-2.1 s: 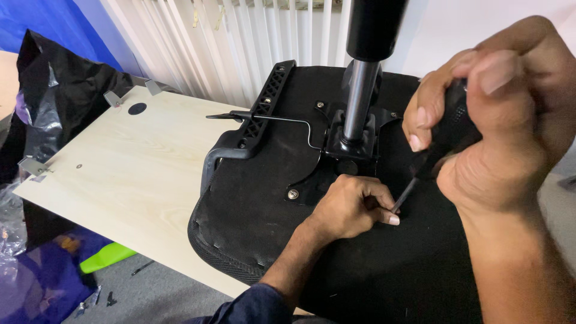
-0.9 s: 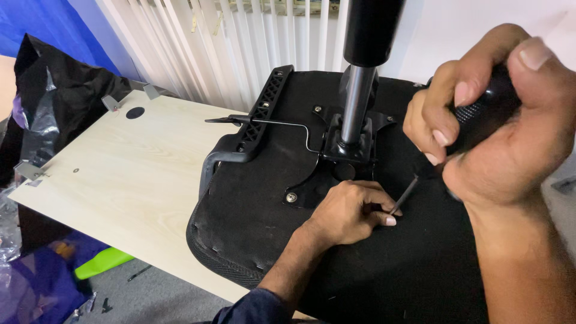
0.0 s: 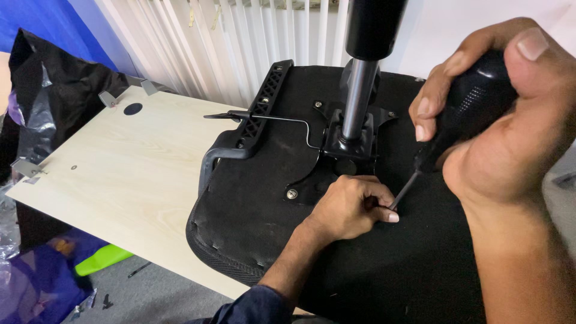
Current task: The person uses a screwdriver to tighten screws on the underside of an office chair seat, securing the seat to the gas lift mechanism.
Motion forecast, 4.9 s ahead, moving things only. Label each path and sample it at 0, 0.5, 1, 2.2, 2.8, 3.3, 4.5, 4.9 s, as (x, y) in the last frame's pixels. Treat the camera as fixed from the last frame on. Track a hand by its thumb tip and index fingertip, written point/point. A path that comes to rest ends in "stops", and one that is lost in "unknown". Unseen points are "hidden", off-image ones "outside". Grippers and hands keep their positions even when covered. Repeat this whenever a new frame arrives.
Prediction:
black-handled screwdriver: (445, 133) (443, 134) (450, 129) (435, 130) (436, 135) (441, 132) (436, 122) (435, 121)
right hand: (530, 52)/(461, 95) (494, 57)/(466, 60) (537, 43)/(457, 87) (500, 49)/(443, 74) (510, 51)/(456, 76) (521, 30)/(458, 81) (487, 33)/(453, 61) (485, 37)/(456, 51)

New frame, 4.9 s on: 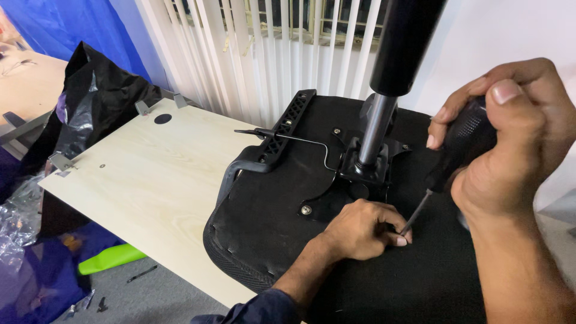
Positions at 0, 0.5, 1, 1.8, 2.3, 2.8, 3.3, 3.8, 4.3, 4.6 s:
black-handled screwdriver: (453, 156) (435, 154) (447, 163) (451, 165) (457, 169) (456, 167) (460, 165) (470, 171) (471, 169) (465, 168)
right hand: (500, 91)/(474, 99) (484, 88)/(446, 102) (483, 96)/(475, 96) (515, 104)/(475, 109) (494, 123)/(505, 100) (511, 118)/(496, 108) (519, 114)/(486, 110) (568, 111)/(492, 137) (538, 102)/(499, 114) (548, 103)/(479, 130)

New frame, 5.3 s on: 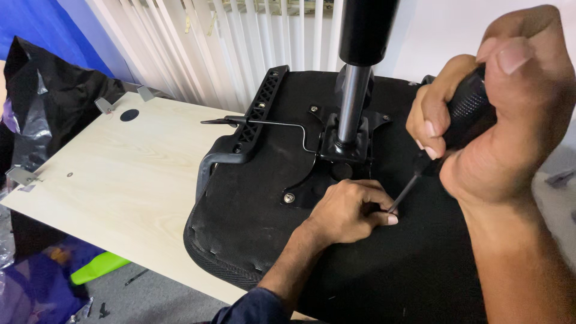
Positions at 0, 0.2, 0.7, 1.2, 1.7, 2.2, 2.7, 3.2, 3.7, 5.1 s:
black-handled screwdriver: (450, 139) (448, 135) (452, 137) (446, 136) (456, 135) (442, 135) (448, 135) (436, 140) (413, 139) (411, 130)
right hand: (510, 56)/(464, 86) (533, 51)/(474, 78) (557, 57)/(463, 97) (529, 58)/(467, 82) (539, 71)/(470, 59) (522, 68)/(458, 79) (540, 61)/(463, 92) (470, 76)/(456, 77) (443, 78)/(427, 74) (444, 63)/(414, 84)

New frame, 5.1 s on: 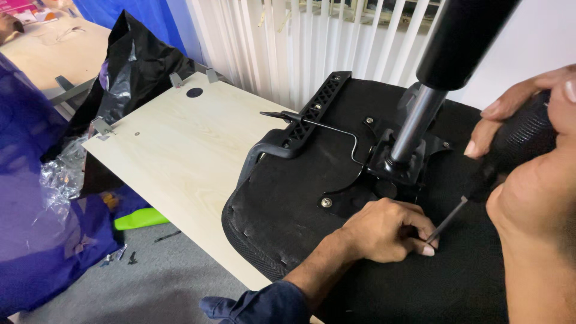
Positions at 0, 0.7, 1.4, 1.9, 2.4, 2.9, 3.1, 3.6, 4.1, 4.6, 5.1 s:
black-handled screwdriver: (496, 162) (534, 180) (526, 179) (531, 174) (532, 178) (525, 188) (519, 186) (526, 190) (512, 185) (521, 180) (520, 183)
left hand: (430, 255)/(433, 248) (436, 255)/(428, 246) (441, 256)/(429, 247) (438, 253)/(442, 246) (435, 252)/(440, 246) (437, 257)/(436, 248) (440, 258)/(437, 247) (444, 261)/(429, 251) (446, 260)/(430, 249) (440, 256)/(440, 246) (441, 256)/(436, 247)
right hand: (561, 96)/(512, 112) outside/(552, 143) outside/(569, 129) outside/(560, 130) outside outside/(562, 143) outside/(548, 139) outside/(562, 125) outside/(553, 110) outside/(556, 124) outside/(575, 105)

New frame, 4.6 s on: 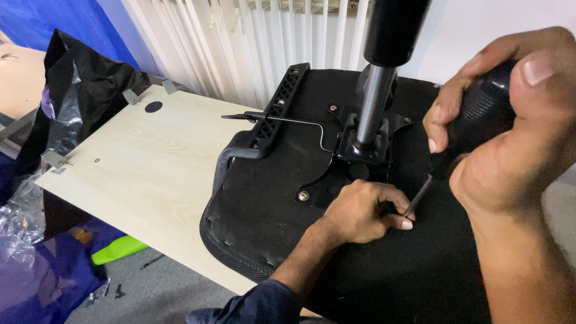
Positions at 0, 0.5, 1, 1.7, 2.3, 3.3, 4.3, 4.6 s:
black-handled screwdriver: (455, 142) (455, 145) (451, 147) (439, 139) (458, 128) (460, 153) (431, 168) (426, 162)
left hand: (411, 226)/(410, 217) (412, 226)/(407, 218) (414, 227)/(401, 219) stops
right hand: (529, 68)/(475, 88) (510, 71)/(487, 70) (501, 89)/(477, 61) (473, 65)/(464, 60) (519, 43)/(465, 69) (520, 57)/(469, 95) (485, 62)/(452, 97) (483, 61)/(445, 97)

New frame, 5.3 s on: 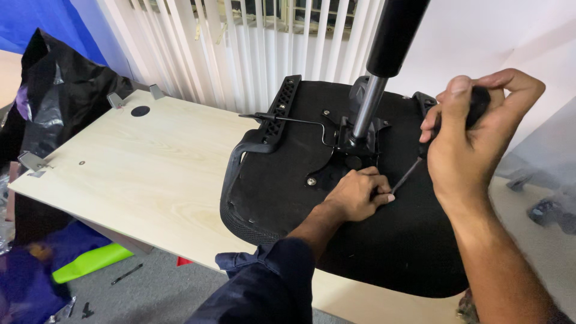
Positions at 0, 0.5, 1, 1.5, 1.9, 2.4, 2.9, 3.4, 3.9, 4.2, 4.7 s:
right hand: (454, 81)/(477, 88) (469, 82)/(449, 87) (489, 73)/(463, 81) (487, 71)/(467, 76) (486, 72)/(473, 76) (473, 60)/(466, 68) (479, 65)/(454, 72) (456, 68)/(460, 75) (475, 82)/(451, 80) (494, 91)/(448, 96) (475, 83)/(460, 95)

